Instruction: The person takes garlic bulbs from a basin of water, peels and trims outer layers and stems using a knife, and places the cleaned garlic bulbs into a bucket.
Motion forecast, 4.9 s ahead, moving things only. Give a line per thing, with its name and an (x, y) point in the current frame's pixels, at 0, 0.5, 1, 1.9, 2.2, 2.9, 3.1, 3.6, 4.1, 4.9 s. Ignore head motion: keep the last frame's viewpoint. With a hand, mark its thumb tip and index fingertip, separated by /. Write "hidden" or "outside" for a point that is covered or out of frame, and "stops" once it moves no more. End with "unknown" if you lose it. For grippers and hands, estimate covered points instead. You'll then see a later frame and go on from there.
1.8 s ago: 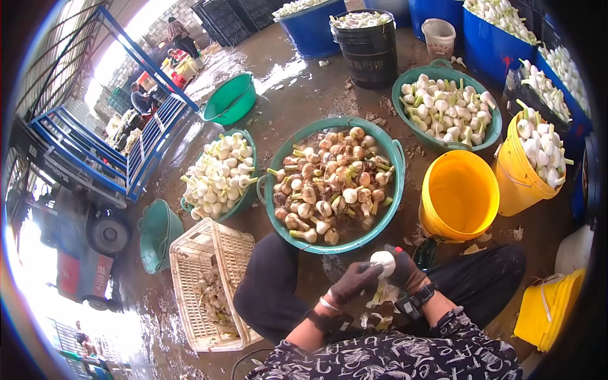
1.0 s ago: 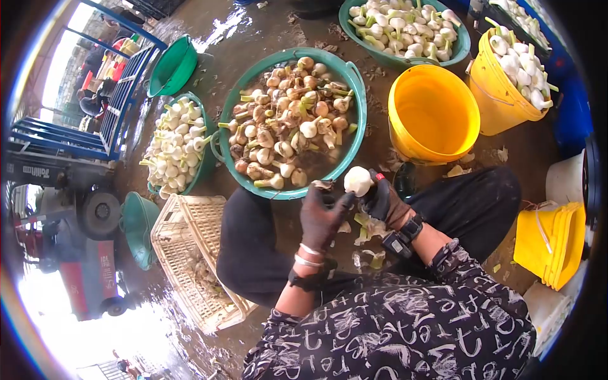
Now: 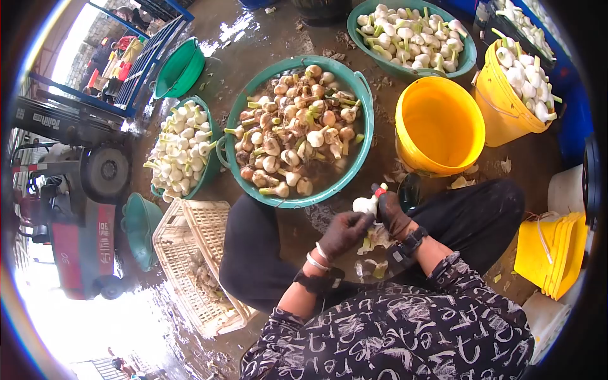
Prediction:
garlic bulb: hidden (320, 130) (350, 200) (369, 237) (351, 234) (372, 200) (415, 153) (442, 154) (442, 154) hidden
garlic bulb: (304, 187) (304, 187) (304, 187) (304, 187) (304, 187) (304, 187) (304, 187) (309, 185) (321, 185) (354, 210)
left hand: (369, 216)/(368, 222) (332, 145)/(319, 132) (361, 204)/(350, 186) (357, 218)/(353, 206) (341, 217)/(341, 207) (340, 254)/(332, 240) (316, 189)/(297, 193) (305, 187)/(298, 193) (324, 187)/(319, 188) (361, 221)/(344, 191)
right hand: (372, 188)/(369, 195) (414, 134)/(388, 147) (364, 184)/(367, 194) (359, 214)/(356, 210) (360, 223)/(346, 201) (388, 167)/(378, 181) (428, 142)/(396, 149) (365, 178)/(357, 194) (365, 182)/(358, 197) (367, 190)/(353, 210)

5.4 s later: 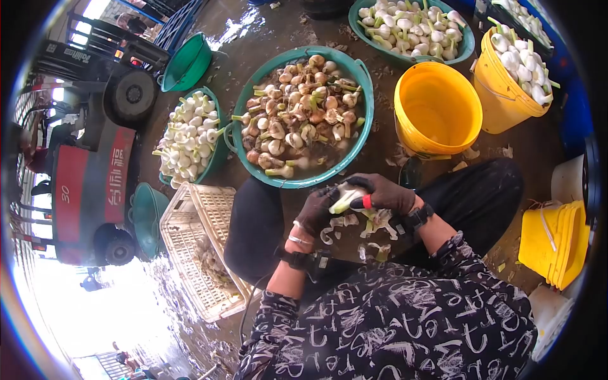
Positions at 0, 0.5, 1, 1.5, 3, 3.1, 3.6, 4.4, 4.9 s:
garlic bulb: (350, 196) (353, 176) (351, 201) (352, 189) (348, 192) (346, 193) (344, 195) (351, 192) (365, 173)
left hand: (341, 194)/(345, 190) (332, 196)/(336, 193) (341, 193)/(340, 191) (342, 204)/(336, 201) (354, 196)/(345, 180) (344, 192)/(345, 183) (343, 193)/(346, 181) (348, 196)/(343, 186) (354, 238)/(348, 233)
right hand: (354, 206)/(344, 185) (361, 168)/(357, 164) (353, 182)/(350, 187) (356, 171)/(357, 172) (353, 177)/(356, 187) (354, 178)/(353, 187) (355, 176)/(344, 174) (353, 179)/(348, 174) (374, 158)/(368, 160)

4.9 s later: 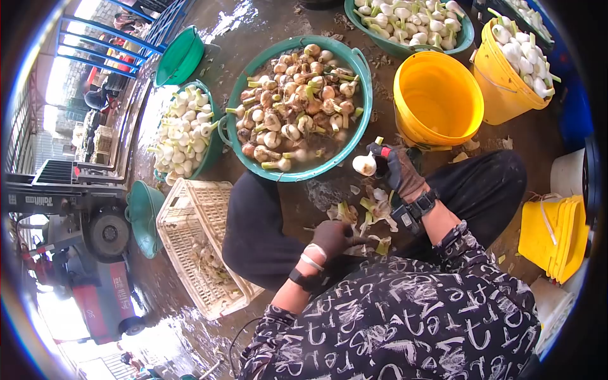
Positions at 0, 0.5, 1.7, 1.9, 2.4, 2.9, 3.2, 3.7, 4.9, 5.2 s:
garlic bulb: (365, 164) (365, 184) (427, 114) (427, 114) (427, 114) (427, 114) (427, 114) hidden hidden hidden
garlic bulb: (300, 155) (300, 155) (332, 169) (348, 179) (351, 183) (338, 182) (340, 188) (386, 138) hidden hidden
garlic bulb: (283, 164) (283, 164) (283, 164) (283, 164) (283, 164) (283, 164) (283, 164) (283, 164) (339, 184) (354, 185)
left hand: (355, 232)/(349, 227) (359, 193)/(355, 186) (330, 172)/(331, 166) (356, 187)/(351, 171) (356, 191)/(342, 167) (332, 181)/(335, 174) (326, 183)/(333, 182) (315, 180)/(304, 179) (350, 194)/(350, 181) (363, 187)/(351, 164)
right hand: (375, 150)/(369, 151) (364, 163)/(365, 170) (361, 153)/(353, 176) (354, 165)/(353, 179) (360, 160)/(346, 181) (352, 188)/(341, 170) (352, 182)/(347, 176) (401, 125)/(380, 130) (354, 177)/(349, 186) (356, 171)/(345, 173)

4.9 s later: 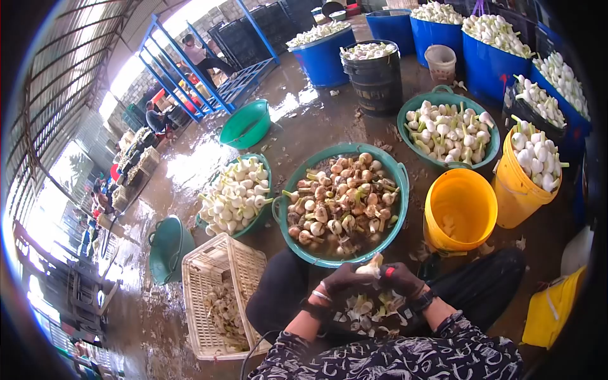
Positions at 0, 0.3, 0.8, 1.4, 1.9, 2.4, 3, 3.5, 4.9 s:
garlic bulb: (371, 271) (382, 272) (372, 284) (367, 279) (382, 273) (381, 277) (383, 261) (396, 249) hidden
garlic bulb: hidden hidden hidden hidden hidden hidden (343, 247) (343, 247) (376, 273)
left hand: (376, 280)/(378, 272) (387, 277)/(381, 259) (372, 289)/(371, 282) (359, 278)/(366, 277) (362, 276)/(365, 274) (381, 283)/(380, 268) (378, 267)/(371, 256) (351, 261)/(339, 255) (381, 286)/(374, 266)
right hand: (381, 269)/(376, 276) (384, 264)/(375, 265) (375, 282)/(372, 282) (376, 284)/(366, 271) (392, 263)/(387, 268) (384, 267)/(381, 272) (396, 252)/(386, 258) (414, 240)/(398, 243) (382, 271)/(381, 276)

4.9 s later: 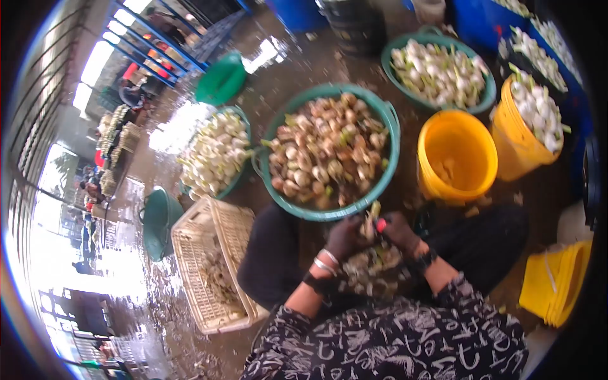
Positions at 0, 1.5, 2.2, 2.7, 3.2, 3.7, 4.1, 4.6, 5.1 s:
garlic bulb: (370, 226) (368, 226) (390, 202) (391, 198) (473, 139) hidden hidden hidden hidden
garlic bulb: hidden hidden (323, 202) (331, 197) (373, 208) (374, 222) (377, 220) (366, 230) (371, 235)
left hand: (375, 241)/(366, 218) (346, 220)/(352, 217) (347, 227)/(334, 224) (336, 203)/(323, 200) (381, 217)/(370, 202) (382, 233)/(369, 212) (379, 228)/(367, 207) (353, 220)/(357, 222) (362, 235)/(362, 233)
right hand: (376, 224)/(375, 229) (382, 215)/(376, 218) (406, 192)/(397, 193) (411, 193)/(405, 186) (427, 179)/(415, 181) (379, 216)/(380, 220) (385, 210)/(375, 216) (370, 239)/(365, 223) (371, 243)/(367, 235)

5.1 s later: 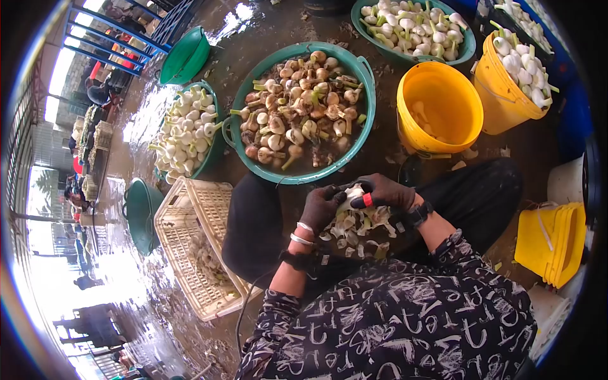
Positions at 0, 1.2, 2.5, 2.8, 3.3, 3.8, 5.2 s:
garlic bulb: (354, 194) (358, 182) (432, 117) stops
garlic bulb: (320, 158) (312, 151) (351, 188) (346, 183) (349, 187) (348, 191) (350, 179)
left hand: (346, 195)/(345, 193) (321, 157)/(309, 156) (356, 203)/(349, 185) (355, 195)/(349, 178) (354, 202)/(349, 185) (351, 193)/(347, 183) (343, 186)/(340, 180)
right hand: (356, 203)/(350, 194) (364, 166)/(368, 174) (359, 180)/(356, 185) (366, 179)/(369, 178) (357, 178)/(354, 186) (354, 176)/(348, 189) (359, 178)/(349, 183)

